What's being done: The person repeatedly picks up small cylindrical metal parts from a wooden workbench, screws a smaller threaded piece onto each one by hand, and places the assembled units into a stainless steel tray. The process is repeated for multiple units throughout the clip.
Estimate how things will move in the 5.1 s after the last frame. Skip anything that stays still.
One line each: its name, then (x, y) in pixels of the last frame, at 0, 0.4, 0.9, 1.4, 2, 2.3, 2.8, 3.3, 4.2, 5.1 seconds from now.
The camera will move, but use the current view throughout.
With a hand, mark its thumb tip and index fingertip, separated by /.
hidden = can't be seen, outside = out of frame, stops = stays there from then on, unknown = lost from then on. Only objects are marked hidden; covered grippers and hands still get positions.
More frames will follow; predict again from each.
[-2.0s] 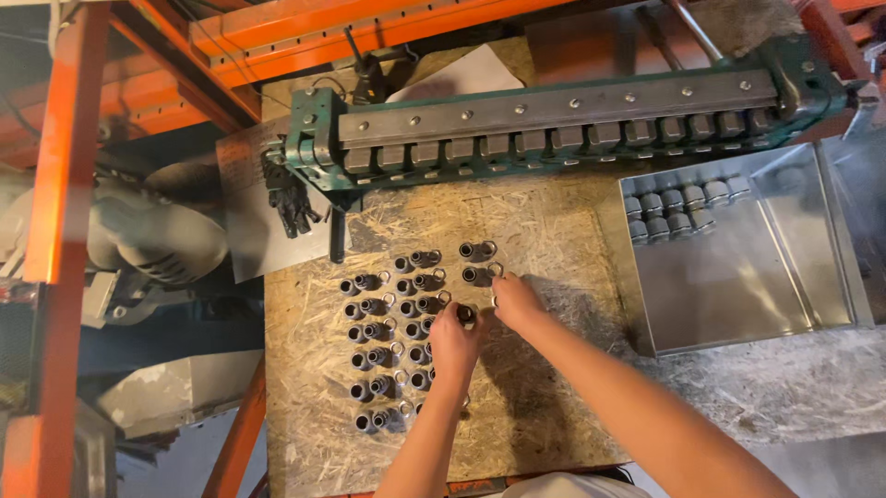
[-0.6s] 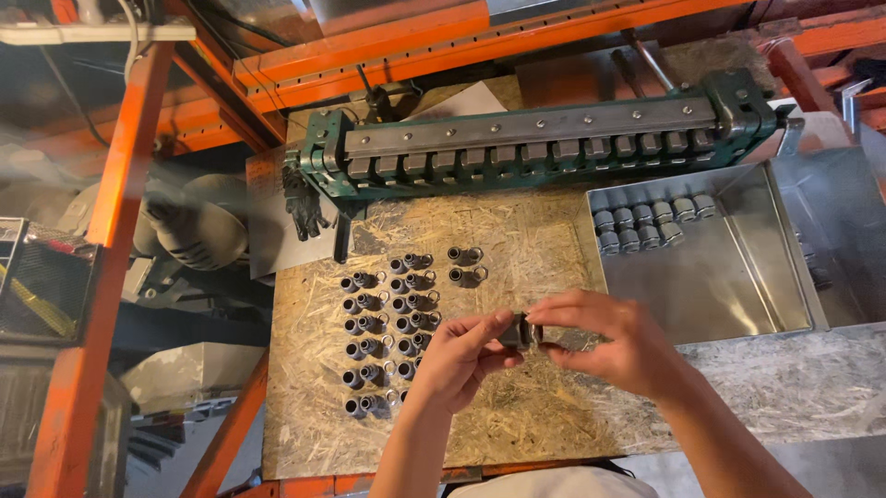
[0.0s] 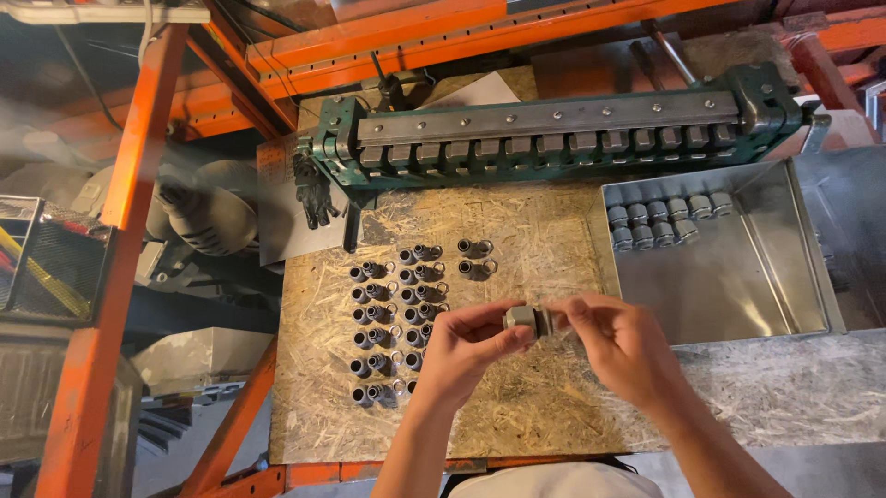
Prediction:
grey hex-capped threaded fitting: (526, 321) (515, 318) (533, 336) (639, 339) (719, 238) (700, 227) stops
grey hex-capped threaded fitting: (467, 268) (467, 268) (467, 268) (467, 268) (467, 268) (467, 268) (467, 268) (467, 268) (458, 272) (493, 293)
thin metal lock ring: (548, 321) (529, 317) (545, 336) (630, 349) hidden hidden hidden hidden hidden hidden
thin metal lock ring: (490, 266) (490, 266) (490, 266) (490, 266) (490, 266) (490, 266) (490, 266) (490, 266) (491, 268) (513, 295)
left hand: (525, 337)/(525, 304) (515, 336)/(517, 302) (533, 352)/(536, 319) (615, 356)/(633, 331) (620, 356)/(622, 337) (604, 381)/(608, 367) (592, 372)/(596, 358) (555, 368)/(558, 354) (474, 282)/(461, 269) (506, 309)/(493, 281)
right hand: (567, 302)/(545, 316) (566, 312)/(539, 289) (569, 321)/(553, 281) (629, 345)/(610, 329) (694, 242)/(704, 249) (680, 231)/(697, 233) (677, 236)/(699, 231) (695, 229)/(711, 230) (493, 278)/(494, 274) (511, 314)/(499, 274)

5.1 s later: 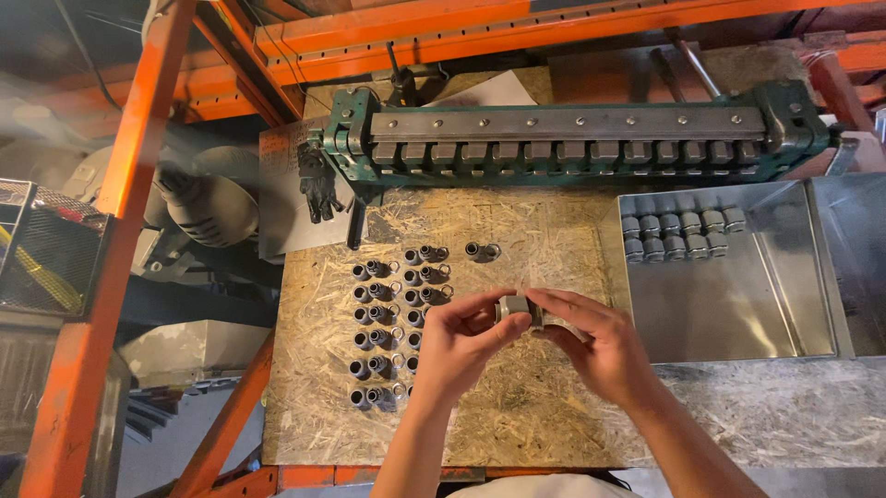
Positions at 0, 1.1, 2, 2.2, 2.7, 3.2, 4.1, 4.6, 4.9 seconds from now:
grey hex-capped threaded fitting: (516, 310) (520, 328) (416, 311) (439, 327) (488, 324) (483, 325) (488, 326) (492, 328) (500, 332)
thin metal lock ring: (537, 313) (545, 331) hidden hidden (570, 348) (552, 371) (526, 320) (522, 326) (519, 332)
left hand: (527, 325)/(512, 294) (523, 347)/(526, 311) (427, 315)/(418, 301) (447, 333)/(437, 318) (497, 331)/(484, 313) (492, 328)/(478, 311) (497, 332)/(486, 314) (501, 335)/(492, 314) (503, 336)/(496, 316)
right hand: (532, 331)/(523, 290) (546, 322)/(549, 364) (557, 347)/(552, 329) (553, 360)/(557, 330) (565, 353)/(576, 342) (538, 367)/(545, 350) (513, 331)/(512, 323) (513, 351)/(513, 312) (510, 357)/(511, 318)

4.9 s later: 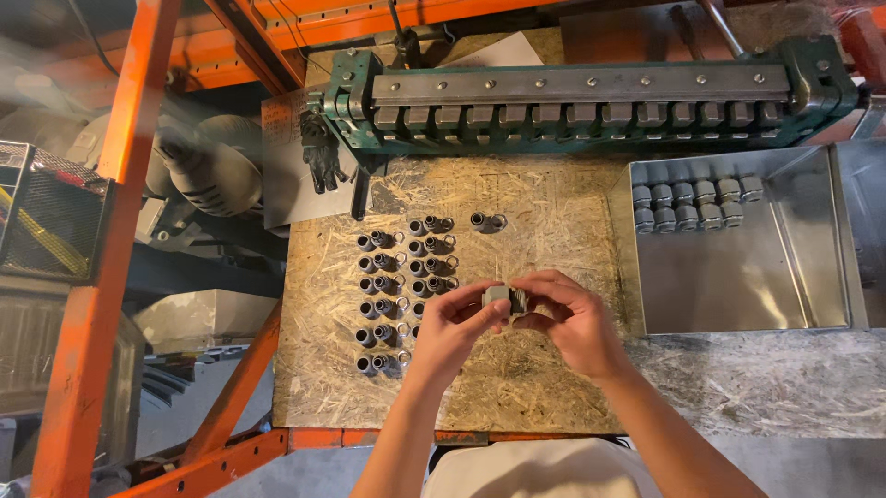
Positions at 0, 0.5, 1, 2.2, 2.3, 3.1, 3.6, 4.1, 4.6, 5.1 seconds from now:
grey hex-capped threaded fitting: (501, 300) (505, 305) (507, 314) (507, 324) (508, 324) (512, 319) (525, 324) (571, 325) (654, 362) (675, 327)
thin metal lock ring: (521, 300) (525, 305) (524, 319) (530, 323) (529, 323) (527, 317) (538, 321) (582, 324) (656, 368) hidden
left hand: (505, 304)/(499, 285) (513, 318)/(501, 294) (518, 321)/(510, 298) (515, 348)/(509, 302) (517, 348)/(509, 302) (517, 343)/(515, 300) (531, 343)/(527, 301) (576, 343)/(576, 304) (650, 372)/(671, 343) (663, 359)/(684, 313)
right hand: (511, 325)/(513, 286) (521, 331)/(516, 289) (522, 332)/(516, 310) (522, 296)/(526, 345) (530, 302)/(526, 317) (574, 315)/(545, 291) (589, 310)/(560, 287) (580, 351)/(572, 301) (659, 358)/(629, 356) (689, 344)/(675, 325)

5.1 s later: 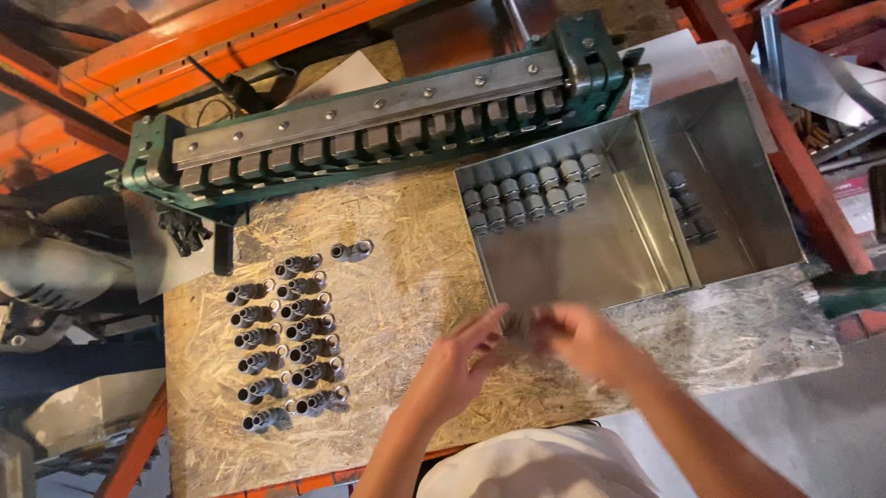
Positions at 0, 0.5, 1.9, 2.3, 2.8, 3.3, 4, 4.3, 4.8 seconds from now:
grey hex-capped threaded fitting: (518, 325) (599, 192) (587, 183) stops
grey hex-capped threaded fitting: (342, 252) (342, 252) (329, 243) (315, 260) (309, 275) (282, 315) (255, 346) (253, 339) (243, 345)
thin metal lock ring: (364, 248) (364, 248) (363, 241) (377, 251) (313, 270) (223, 329) (230, 355) (185, 362) (183, 363)
left hand: (499, 363)/(511, 313) (471, 396)/(479, 389) (324, 253)/(319, 228) (306, 278)/(302, 247) (300, 293)/(299, 263) (250, 314)/(270, 302) (233, 382)/(233, 334) (230, 371)/(228, 329) (218, 377)/(214, 333)
right hand: (538, 338)/(530, 318) (594, 188)/(612, 192) (373, 257)/(380, 229) (387, 266)/(389, 251) (329, 287)/(333, 256) (264, 342)/(246, 310) (257, 328)/(266, 350) (236, 367)/(218, 330) (252, 319)/(264, 302)

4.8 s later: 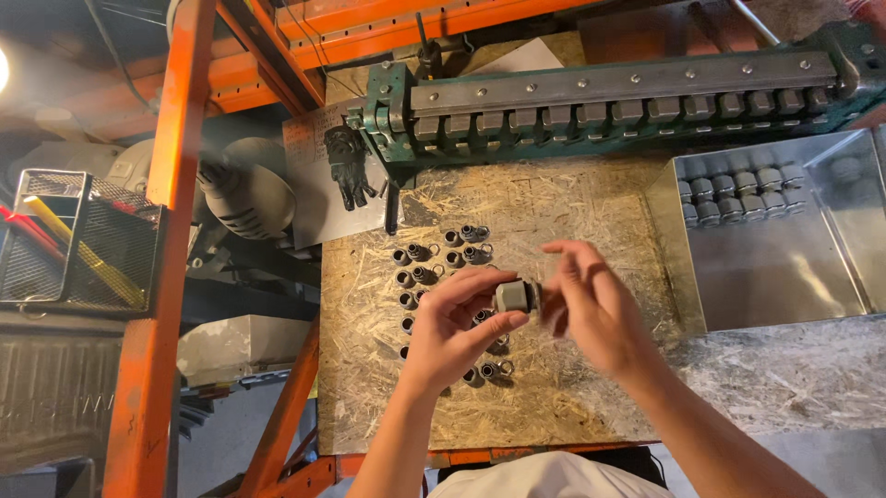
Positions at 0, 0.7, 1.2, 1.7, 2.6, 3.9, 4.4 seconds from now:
grey hex-capped threaded fitting: (515, 296) (531, 291) (616, 320) (783, 390) (674, 257) hidden hidden
thin metal lock ring: (534, 295) (544, 291) (632, 322) hidden hidden hidden hidden
left hand: (528, 319)/(515, 275) (542, 314)/(529, 272) (628, 332)/(635, 299) (761, 382)/(810, 377) (672, 358)/(666, 331) (489, 426)/(486, 421) (488, 370)/(491, 357)
right hand: (562, 268)/(537, 257) (584, 310)/(563, 264) (624, 333)/(611, 320) (756, 374)/(782, 403) (674, 261)/(682, 256) (584, 346)/(585, 339) (520, 380)/(505, 349)

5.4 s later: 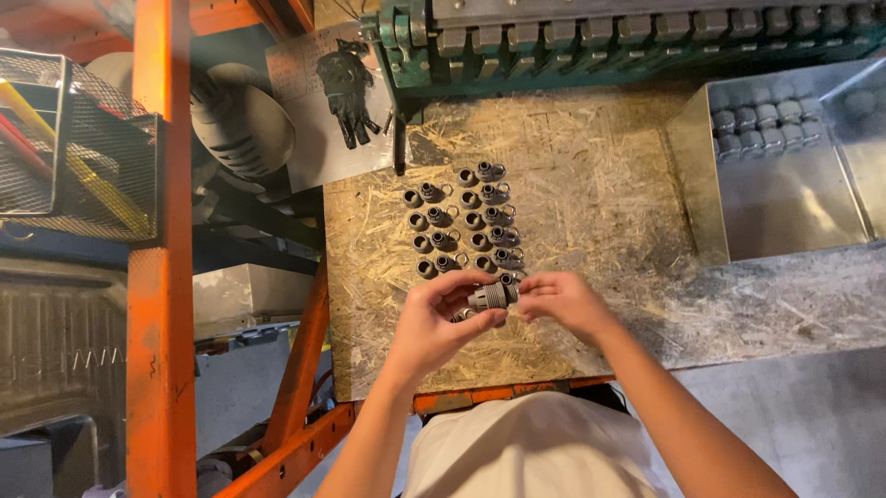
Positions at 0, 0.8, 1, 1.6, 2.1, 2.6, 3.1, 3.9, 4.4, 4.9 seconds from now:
grey threaded fitting body: (490, 296) (498, 296) (504, 296) (505, 295) (511, 300) (551, 298) (565, 292) (559, 291) (547, 314) (554, 303)
thin metal lock ring: (519, 295) (519, 294) (526, 296) (525, 295) (527, 300) (561, 299) (583, 294) (579, 295) (559, 318) (564, 306)
grey hex cap nut: hidden hidden hidden hidden hidden hidden (491, 316) (525, 292) (526, 312) (530, 303)
left hand: (506, 322)/(494, 282) (514, 312)/(508, 281) (517, 313)/(513, 286) (512, 321)/(506, 276) (519, 324)/(522, 282) (512, 342)/(500, 311) (495, 331)/(493, 315) (529, 314)/(523, 274) (531, 293)/(528, 322) (533, 315)/(536, 280)
right hand: (514, 313)/(517, 302) (534, 320)/(524, 284) (536, 317)/(527, 289) (554, 285)/(542, 320) (572, 301)/(555, 255) (563, 304)/(561, 277) (580, 298)/(572, 272) (570, 307)/(567, 275) (558, 328)/(548, 307) (560, 317)/(557, 286)

